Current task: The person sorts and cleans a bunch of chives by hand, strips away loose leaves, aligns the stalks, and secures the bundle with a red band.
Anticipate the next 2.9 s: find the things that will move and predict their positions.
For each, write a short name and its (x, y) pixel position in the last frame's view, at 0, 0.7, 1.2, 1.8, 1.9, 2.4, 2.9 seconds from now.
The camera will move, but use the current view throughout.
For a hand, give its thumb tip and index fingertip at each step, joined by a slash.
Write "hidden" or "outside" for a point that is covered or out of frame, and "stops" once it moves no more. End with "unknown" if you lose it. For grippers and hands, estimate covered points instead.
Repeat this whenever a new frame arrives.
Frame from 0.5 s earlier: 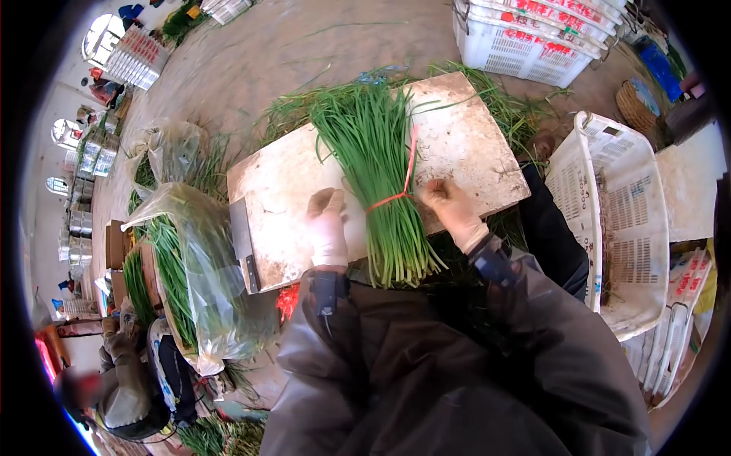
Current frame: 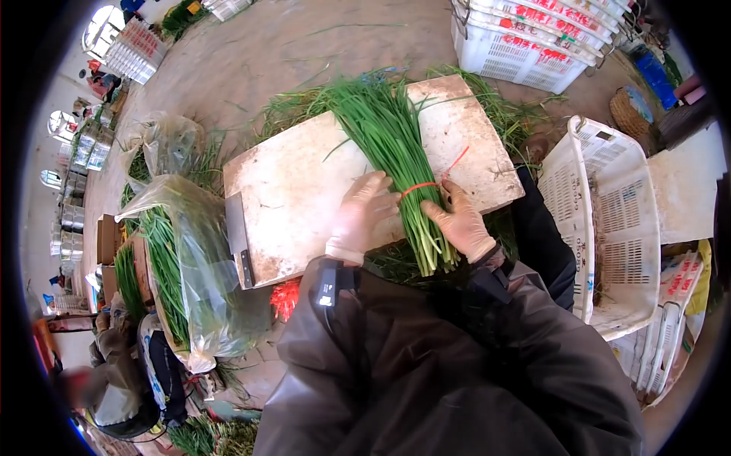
bundle of green chives tied with a red band: (401, 163) (413, 162) (415, 161) stops
left hand: (374, 177)/(382, 175) (404, 191)/(402, 174) (436, 198)/(409, 182) (448, 210)/(420, 178) (445, 214)/(423, 177) (440, 214)/(425, 178) (439, 213)/(424, 178)
right hand: (422, 204)/(444, 178) (457, 224)/(457, 210) (463, 218)/(468, 217) (464, 213)/(470, 215) (469, 211)/(474, 213) (448, 237)/(460, 223) (458, 221)/(465, 219)

